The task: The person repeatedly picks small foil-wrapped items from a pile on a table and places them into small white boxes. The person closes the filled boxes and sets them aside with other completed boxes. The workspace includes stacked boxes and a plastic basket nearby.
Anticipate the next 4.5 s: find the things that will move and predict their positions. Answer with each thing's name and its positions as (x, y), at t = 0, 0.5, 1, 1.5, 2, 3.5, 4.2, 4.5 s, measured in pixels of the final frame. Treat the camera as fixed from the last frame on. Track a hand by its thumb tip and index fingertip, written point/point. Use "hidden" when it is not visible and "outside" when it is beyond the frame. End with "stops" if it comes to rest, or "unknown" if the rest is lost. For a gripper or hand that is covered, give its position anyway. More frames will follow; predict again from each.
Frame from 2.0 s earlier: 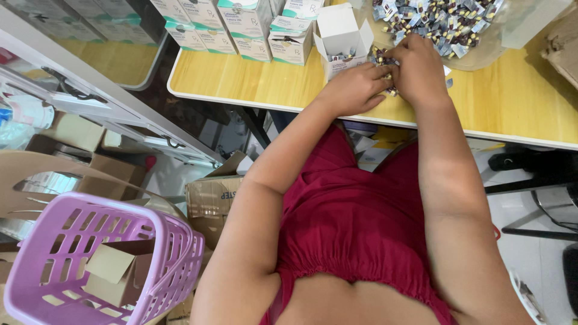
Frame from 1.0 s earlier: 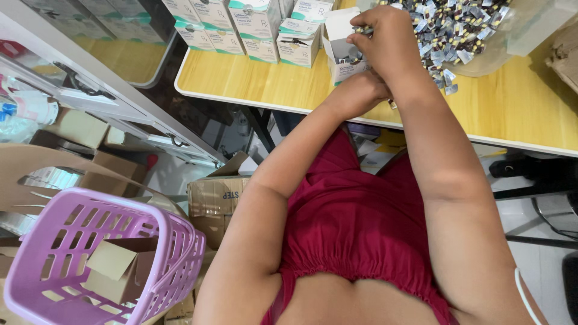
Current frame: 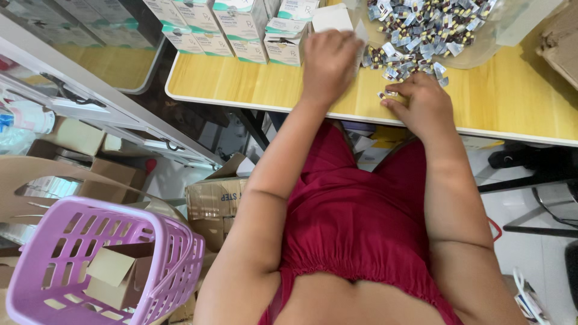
small bunch of foil-wrapped capsules: hidden hidden hidden hidden hidden (380, 83) (353, 43) hidden
left hand: (351, 54)/(359, 44) (383, 77)/(390, 59) (378, 83)/(388, 72) (382, 80)/(394, 69) (340, 42)/(349, 32) (373, 88)/(381, 83) (340, 48)/(343, 42) (331, 47)/(332, 44)
right hand: (385, 105)/(390, 90) (409, 84)/(411, 80) (404, 94)/(416, 78) (408, 75)/(413, 71) (406, 81)/(408, 75) (411, 37)/(409, 34) (403, 88)/(406, 86) (399, 66)/(402, 61)

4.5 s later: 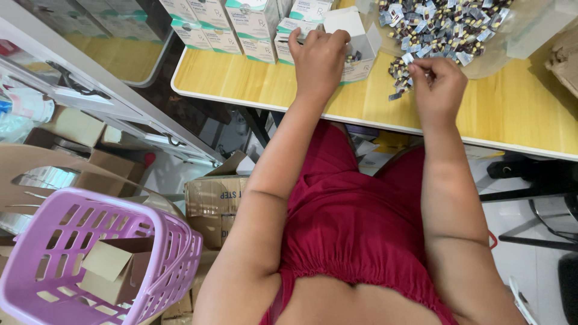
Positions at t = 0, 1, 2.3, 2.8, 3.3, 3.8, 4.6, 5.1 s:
foil-wrapped capsule: hidden hidden (422, 76) (373, 31) hidden hidden hidden hidden
foil-wrapped capsule: hidden hidden hidden hidden hidden (421, 80) (393, 39) hidden
left hand: (343, 43)/(345, 40) (407, 88)/(413, 77) (358, 42)/(367, 30) (394, 100)/(393, 96) (390, 93)/(397, 88) (389, 92)/(395, 89) (388, 95)/(391, 92) (373, 75)/(379, 66)
right hand: (411, 66)/(415, 62) (414, 87)/(427, 66) (420, 76)/(424, 70) (378, 39)/(382, 26) (419, 79)/(423, 65) (417, 82)/(418, 74) (389, 45)/(393, 34) (419, 56)/(420, 46)

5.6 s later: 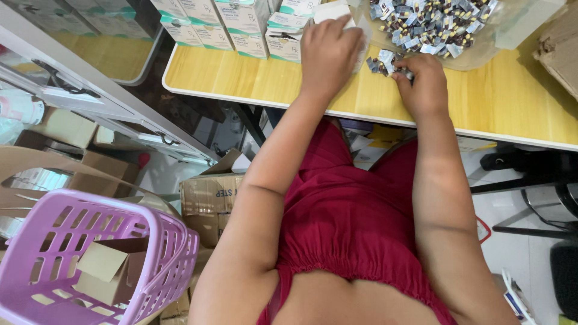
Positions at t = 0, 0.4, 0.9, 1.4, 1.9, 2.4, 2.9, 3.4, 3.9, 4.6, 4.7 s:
foil-wrapped capsule: hidden (402, 66) (377, 22) hidden hidden hidden hidden hidden hidden hidden hidden
foil-wrapped capsule: hidden hidden hidden hidden hidden (400, 60) (397, 35) hidden hidden hidden hidden
left hand: (358, 42)/(355, 34) (381, 81)/(390, 67) (383, 85)/(395, 80) (387, 84)/(392, 81) (384, 80)/(388, 77) (386, 81)/(391, 76) (385, 82)/(390, 75) (386, 82)/(390, 78) (359, 37)/(364, 29) (390, 86)/(395, 49) (388, 83)/(392, 48)
right hand: (395, 75)/(399, 66) (410, 71)/(410, 62) (386, 32)/(387, 21) (397, 40)/(394, 30) (404, 73)/(393, 59) (403, 67)/(401, 58) (397, 45)/(400, 30) (401, 36)/(398, 26) (396, 100)/(415, 66) (394, 97)/(414, 66) (394, 95)/(420, 63)

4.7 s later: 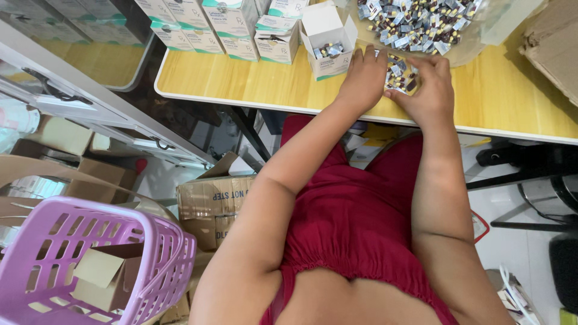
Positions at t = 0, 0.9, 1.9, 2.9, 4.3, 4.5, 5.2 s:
left hand: (380, 82)/(382, 47) (383, 75)/(389, 73) (397, 74)/(401, 67) (324, 34)/(335, 11) (384, 78)/(392, 63) (385, 74)/(390, 66) (386, 73)/(388, 67)
right hand: (386, 93)/(410, 61) (401, 82)/(406, 70) (403, 76)/(409, 66) (408, 71)/(411, 63) (395, 82)/(403, 62) (401, 72)/(404, 62) (406, 63)/(407, 58)

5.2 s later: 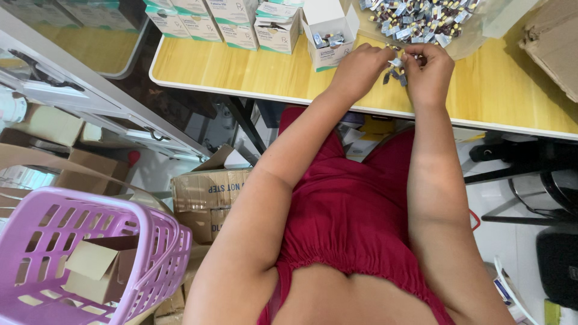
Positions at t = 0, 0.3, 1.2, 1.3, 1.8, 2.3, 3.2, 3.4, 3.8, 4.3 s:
left hand: (387, 65)/(389, 59) (382, 64)/(386, 62) (377, 67)/(388, 56) (377, 64)/(389, 56) (383, 65)/(395, 53) (348, 19)/(354, 4) (375, 65)/(384, 59) (391, 61)/(389, 46) (392, 79)/(399, 60) (387, 62)/(394, 60)
right hand: (406, 55)/(408, 50) (410, 54)/(411, 50) (373, 13)/(378, 0) (404, 22)/(403, 11) (413, 64)/(413, 60) (413, 67)/(413, 63) (420, 68)/(416, 55) (424, 69)/(418, 52) (407, 78)/(411, 53) (403, 67)/(403, 54)

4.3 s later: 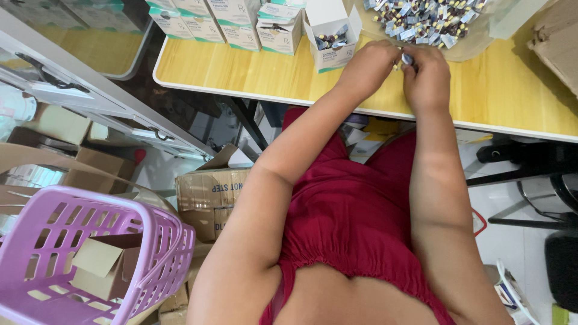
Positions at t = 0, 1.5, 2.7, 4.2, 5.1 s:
small bunch of foil-wrapped capsules: (404, 60) (332, 33) hidden hidden hidden
left hand: (389, 60)/(397, 58) (320, 44)/(318, 37) (291, 55)/(281, 40) (288, 59)/(262, 32) (270, 49)/(263, 29)
right hand: (406, 65)/(406, 52) (337, 14)/(338, 9) (285, 22)/(284, 17) (282, 25)/(282, 22) (280, 30)/(283, 26)

